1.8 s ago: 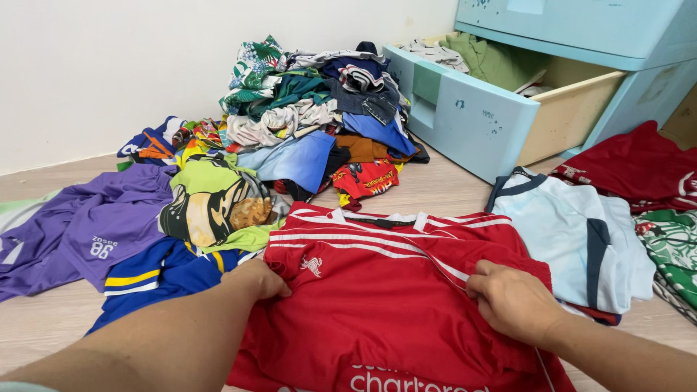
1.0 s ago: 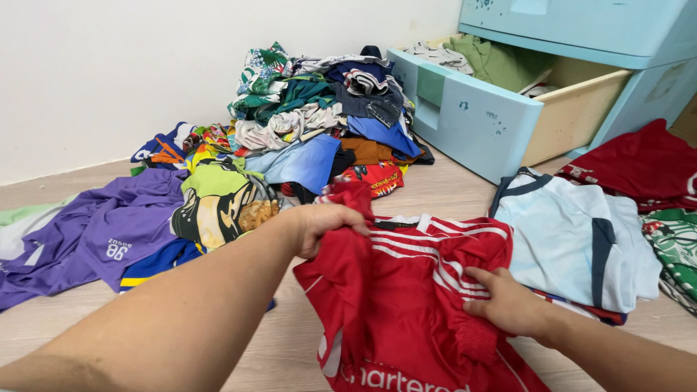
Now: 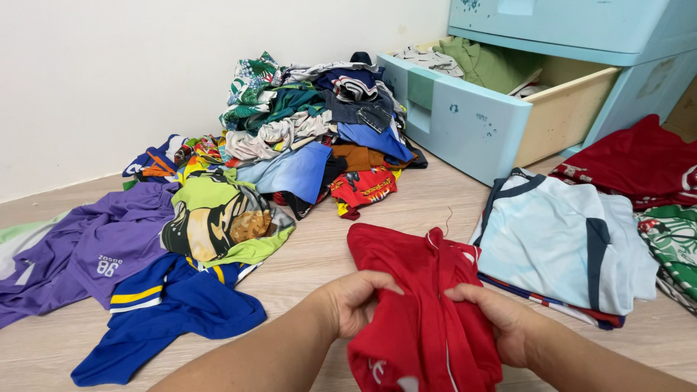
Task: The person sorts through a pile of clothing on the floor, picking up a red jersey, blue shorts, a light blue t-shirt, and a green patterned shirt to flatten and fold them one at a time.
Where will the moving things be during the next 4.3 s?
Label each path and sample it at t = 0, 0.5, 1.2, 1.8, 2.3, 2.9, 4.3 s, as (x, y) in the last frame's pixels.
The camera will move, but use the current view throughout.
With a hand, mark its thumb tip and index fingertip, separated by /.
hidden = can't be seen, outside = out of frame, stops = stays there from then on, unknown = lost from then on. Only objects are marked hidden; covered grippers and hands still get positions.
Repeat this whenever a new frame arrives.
red jersey with white stripes: (423, 316) (520, 222) (540, 264) (463, 238) (598, 172) (671, 150) (648, 156)
left hand: (399, 291)/(417, 292) (486, 125)/(505, 128) (425, 185)/(449, 225) (400, 158)/(463, 149) (549, 114)/(601, 111) (595, 96)/(620, 108) (389, 174)/(376, 176)
right hand: (447, 291)/(434, 302) (498, 222)/(488, 206) (483, 221)/(479, 186) (578, 137)/(556, 161) (684, 141)/(617, 147) outside (500, 163)/(492, 152)

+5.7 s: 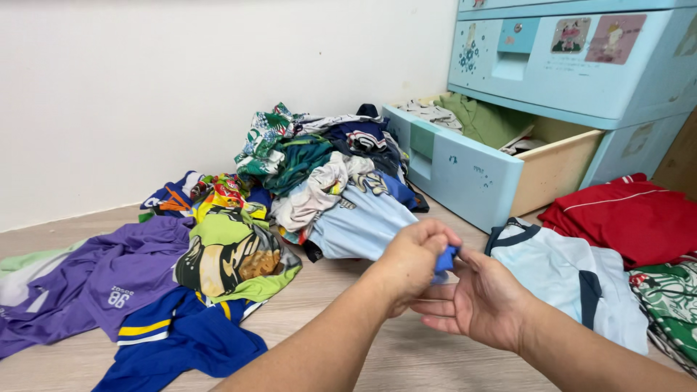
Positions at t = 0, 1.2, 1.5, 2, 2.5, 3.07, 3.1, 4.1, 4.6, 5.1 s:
blue gradient shorts: hidden hidden hidden (451, 383) (480, 298) (479, 306) (478, 297) (494, 260) (498, 216) (481, 157)
light blue lettered t-shirt: (365, 218) (481, 385) (465, 364) (397, 331) outside stops
off-white garment: (318, 191) (386, 369) (362, 322) (180, 229) stops
left hand: (445, 239)/(459, 244) (363, 391)/(346, 363) (346, 280)/(347, 284) (320, 192)/(315, 205) (472, 299)/(424, 248) (454, 195)/(415, 148) (443, 199)/(411, 146) (361, 144)/(359, 125) (330, 4)/outside outside
right hand: (458, 246)/(423, 261) outside/(486, 344) outside/(477, 350) (451, 326)/(446, 315) (499, 221)/(485, 212) (527, 253)/(500, 212) (532, 244)/(506, 207) (641, 90)/(632, 86) outside outside

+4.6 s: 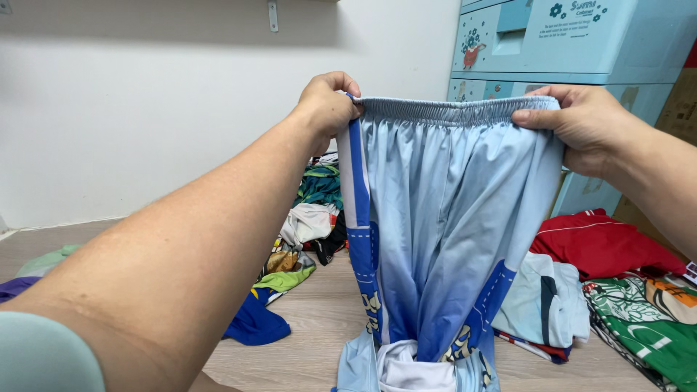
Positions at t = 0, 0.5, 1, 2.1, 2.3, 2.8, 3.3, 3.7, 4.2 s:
blue gradient shorts: (446, 223) (437, 190) (421, 241) (464, 182) (461, 230) (434, 267) (445, 260) (444, 258) (424, 222)
left hand: (358, 108)/(361, 97) (328, 45)/(346, 32) (323, 125)/(342, 114) (323, 69)/(340, 50) (320, 125)/(337, 110) (364, 196)/(336, 186) (414, 135)/(415, 138) (428, 139)/(402, 134) (433, 79)/(430, 88)
right hand: (518, 113)/(518, 105) (543, 27)/(544, 20) (500, 145)/(494, 134) outside (549, 100)/(541, 75) (491, 177)/(502, 184) (472, 138)/(477, 128) (473, 124)/(473, 119) (466, 145)/(460, 118)

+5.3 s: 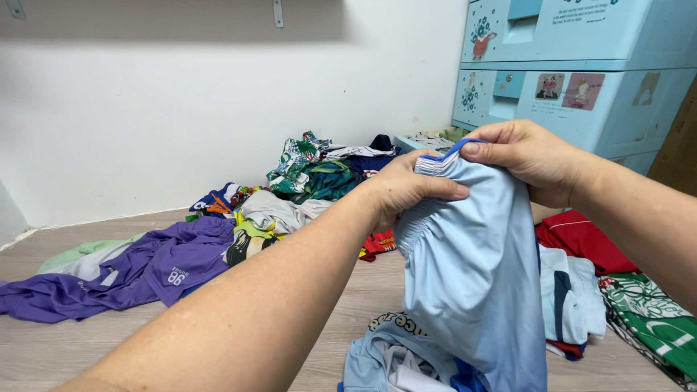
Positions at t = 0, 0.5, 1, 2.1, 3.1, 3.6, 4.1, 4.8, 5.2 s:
blue gradient shorts: (479, 261) (488, 262) (469, 236) (458, 264) (411, 244) (292, 258) (316, 278) (306, 291) (306, 291)
light blue lettered t-shirt: (403, 357) (403, 357) (403, 357) (403, 357) (403, 357) (414, 341) (397, 306) (431, 248) (465, 225)
left hand: (465, 196)/(457, 172) (448, 216)/(457, 216) (441, 126)/(457, 135) (344, 126)/(356, 130) (267, 180)/(271, 180) (262, 187)/(245, 182) (308, 243)/(303, 248) (342, 192)/(341, 198) (391, 109)/(378, 124)
right hand: (466, 148)/(451, 156) (479, 170)/(471, 172) (462, 235)/(458, 241) (534, 270)/(526, 266) (543, 202)/(541, 198) (439, 333)/(435, 315) (454, 278)/(451, 279) (524, 200)/(528, 184) (573, 115)/(556, 123)

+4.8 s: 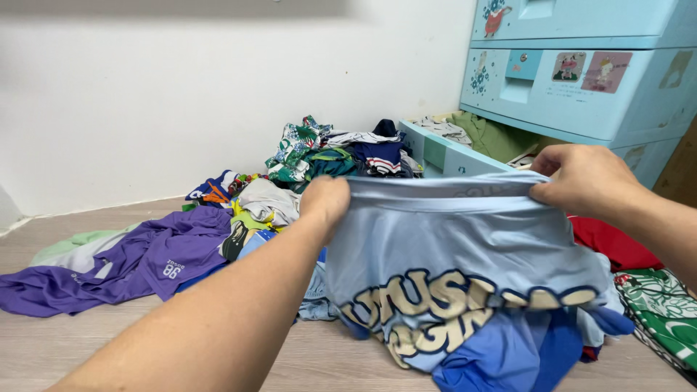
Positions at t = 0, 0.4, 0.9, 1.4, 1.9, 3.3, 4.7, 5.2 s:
light blue lettered t-shirt: (463, 278) (522, 259) hidden hidden (544, 208) (544, 214) hidden hidden
left hand: (338, 181)/(336, 187) (394, 86)/(379, 105) (386, 123)/(372, 116) (349, 94)/(329, 112) (343, 91)/(350, 82) (457, 79)/(479, 52) (410, 195)/(422, 209) (347, 191)/(349, 202)
right hand: (537, 194)/(540, 176) (599, 100)/(578, 109) (595, 152)/(577, 148) (594, 158)/(559, 173) (686, 34)/(686, 20) (516, 176)/(455, 125) (557, 148)/(533, 161) (640, 144)/(621, 165)

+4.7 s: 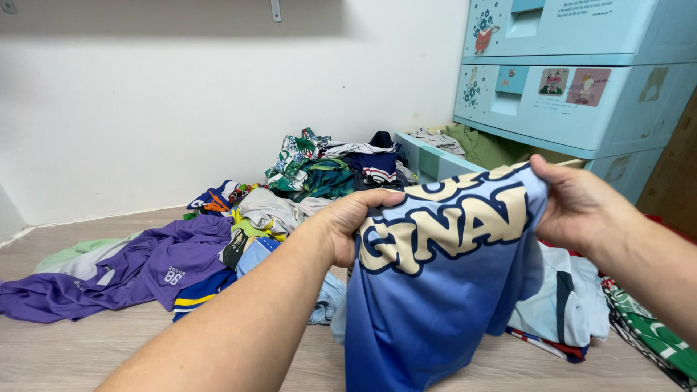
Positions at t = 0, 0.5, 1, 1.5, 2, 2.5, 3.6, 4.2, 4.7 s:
light blue lettered t-shirt: (441, 267) (459, 267) (460, 283) (457, 295) (448, 281) (440, 257) (435, 316) (430, 306) (431, 314)
left hand: (401, 198)/(414, 211) (345, 196)/(347, 206) (334, 260)/(337, 267) (316, 264)/(298, 266) (300, 197)/(317, 201) (298, 159)/(308, 161) (328, 217)/(334, 218) (320, 176)/(325, 178) (316, 173)/(321, 174)
right hand: (535, 153)/(515, 165) (612, 149)/(598, 169) (621, 165)/(635, 157) (633, 187)/(640, 174) (626, 209)/(616, 207) (593, 186)/(584, 184) (612, 287)/(594, 276) (574, 282)/(574, 281) (577, 304)/(579, 304)

